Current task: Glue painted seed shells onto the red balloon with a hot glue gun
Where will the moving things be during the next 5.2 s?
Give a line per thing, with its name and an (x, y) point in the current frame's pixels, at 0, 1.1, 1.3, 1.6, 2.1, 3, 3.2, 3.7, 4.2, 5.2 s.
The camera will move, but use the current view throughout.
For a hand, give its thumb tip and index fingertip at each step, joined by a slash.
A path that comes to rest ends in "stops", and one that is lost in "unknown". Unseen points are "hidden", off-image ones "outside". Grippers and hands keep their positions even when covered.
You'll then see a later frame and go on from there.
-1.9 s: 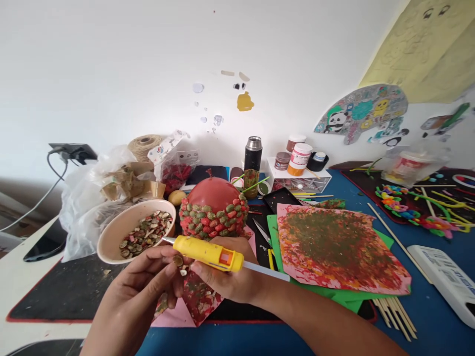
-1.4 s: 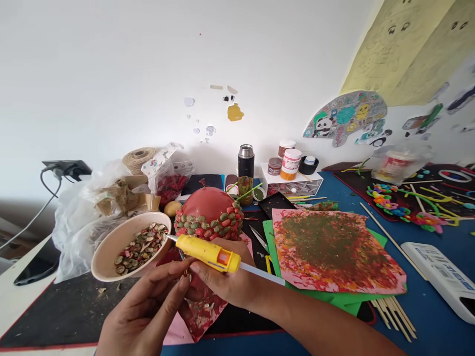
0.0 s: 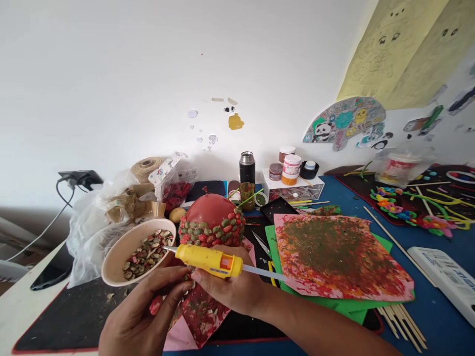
yellow hot glue gun: (209, 261) (204, 269) (205, 267) (201, 273) (209, 267) (211, 265) (209, 265) (210, 267) stops
left hand: (184, 282)/(180, 275) (183, 289)/(177, 278) (185, 287)/(180, 278) (187, 293)/(183, 285) (187, 294)/(192, 290) (155, 263)/(145, 259) (154, 261)/(143, 253) (159, 260)/(151, 258) (161, 262)/(153, 258) (161, 263)/(153, 263)
right hand: (186, 276)/(194, 276) (185, 282)/(204, 282) (186, 283)/(205, 282) (183, 288)/(201, 289) (189, 278)/(199, 289) (194, 286)/(203, 290) (195, 287)/(210, 289) (195, 287)/(208, 291) (192, 286)/(206, 292) (191, 288)/(205, 295)

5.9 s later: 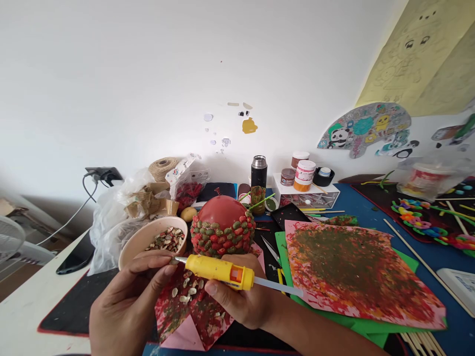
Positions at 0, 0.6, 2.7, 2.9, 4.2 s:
yellow hot glue gun: (220, 271) (219, 271) (246, 248) (258, 235) (251, 237)
green painted seed shell: (173, 261) (171, 263) (165, 228) hidden hidden
left hand: (173, 262)/(163, 263) (168, 264)/(162, 264) (159, 230)/(151, 230) (213, 222)/(214, 226) (222, 222)/(217, 236)
right hand: (204, 287)/(213, 295) (205, 288)/(211, 295) (231, 252)/(228, 273) (246, 236)/(232, 257) (239, 239)/(233, 260)

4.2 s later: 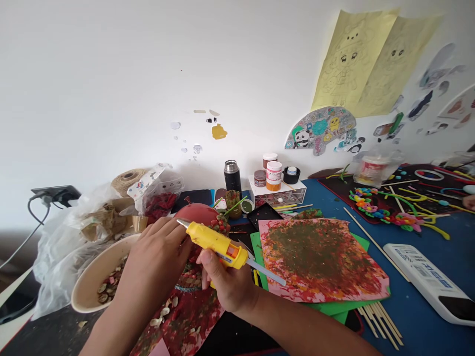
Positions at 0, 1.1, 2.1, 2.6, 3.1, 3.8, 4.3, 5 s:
yellow hot glue gun: (217, 244) (213, 248) (203, 270) (205, 271) (218, 250) (214, 254) (216, 249) (222, 229)
green painted seed shell: hidden hidden hidden hidden hidden hidden (155, 282) (199, 240)
left hand: (190, 232)/(186, 248) (170, 239)/(174, 234) unknown
right hand: (199, 249)/(202, 270) (194, 257)/(200, 275) (184, 296)/(185, 295) (188, 300)/(177, 293) (207, 264)/(191, 270) (199, 270)/(187, 280) (202, 259)/(188, 268) (202, 232)/(201, 249)

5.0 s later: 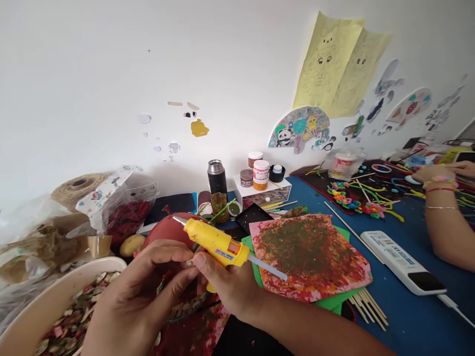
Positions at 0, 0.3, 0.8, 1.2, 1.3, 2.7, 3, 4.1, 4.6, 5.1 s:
yellow hot glue gun: (215, 242) (216, 242) (215, 243) (213, 246) (212, 247) (202, 263) stops
green painted seed shell: (190, 264) (193, 266) (194, 262) hidden hidden (147, 248) (150, 249) (149, 249) (146, 250) (143, 249)
left hand: (206, 266)/(195, 261) (194, 267)/(189, 265) (191, 271)/(185, 260) unknown
right hand: (193, 253)/(190, 269) (194, 250)/(192, 271) (191, 250)/(198, 276) (186, 257)/(197, 276) (187, 259)/(197, 277) (184, 276)/(188, 295) (185, 272)/(183, 294) (183, 277)/(192, 292) (182, 278)/(194, 294) (180, 281)/(191, 296)

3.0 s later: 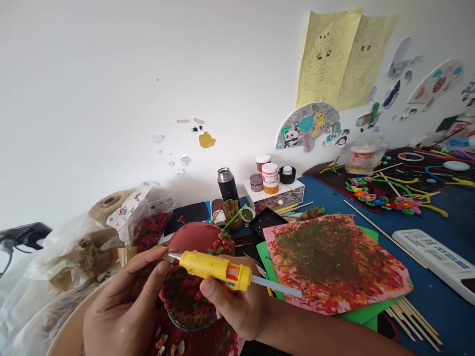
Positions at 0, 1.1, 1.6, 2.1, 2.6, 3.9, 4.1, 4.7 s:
yellow hot glue gun: (215, 269) (215, 269) (214, 269) (214, 271) (213, 273) (218, 275) (223, 272) (219, 279)
green painted seed shell: (168, 257) (168, 257) (164, 258) (162, 258) (160, 258) (127, 256) (123, 256) (155, 265)
left hand: (166, 257)/(159, 252) (166, 258)/(157, 255) (164, 259)/(153, 257) (157, 257)/(149, 257) (153, 257)/(148, 257) unknown
right hand: (198, 279)/(200, 301) (197, 283)/(208, 300) (196, 284)/(210, 301) (195, 288)/(208, 303) (194, 289)/(205, 305) (198, 294)/(212, 309) (201, 289)/(209, 301) (197, 297)/(202, 313)

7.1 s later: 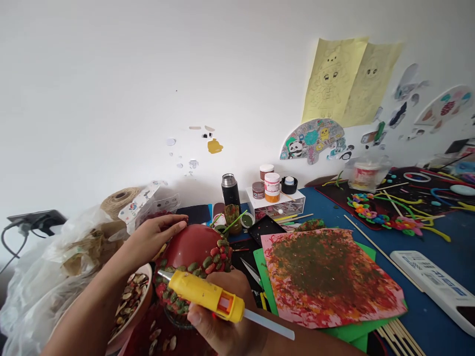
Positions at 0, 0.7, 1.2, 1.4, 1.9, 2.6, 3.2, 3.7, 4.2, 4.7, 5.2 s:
yellow hot glue gun: (206, 295) (172, 355) outside outside outside (209, 313) (202, 331) (205, 338) (210, 306) (218, 267) (214, 270)
red balloon covered with painted shells: (193, 264) (185, 263) (186, 279) (188, 281) (189, 279) (184, 269) stops
red painted seed shell: hidden hidden hidden hidden hidden hidden hidden hidden (150, 252) (161, 240) (169, 244)
left hand: (189, 220)/(188, 220) (180, 215)/(179, 222) (193, 221)/(193, 231) (197, 223)/(198, 232) (197, 226)/(202, 219) outside outside outside (145, 255)/(145, 247) (157, 236)/(151, 232) (168, 246)/(163, 242)
right hand: (178, 322)/(193, 323) outside outside outside outside (182, 338)/(190, 333) outside/(186, 347) outside/(183, 350) (184, 339)/(194, 329) (200, 282)/(207, 294) (198, 285)/(202, 300)

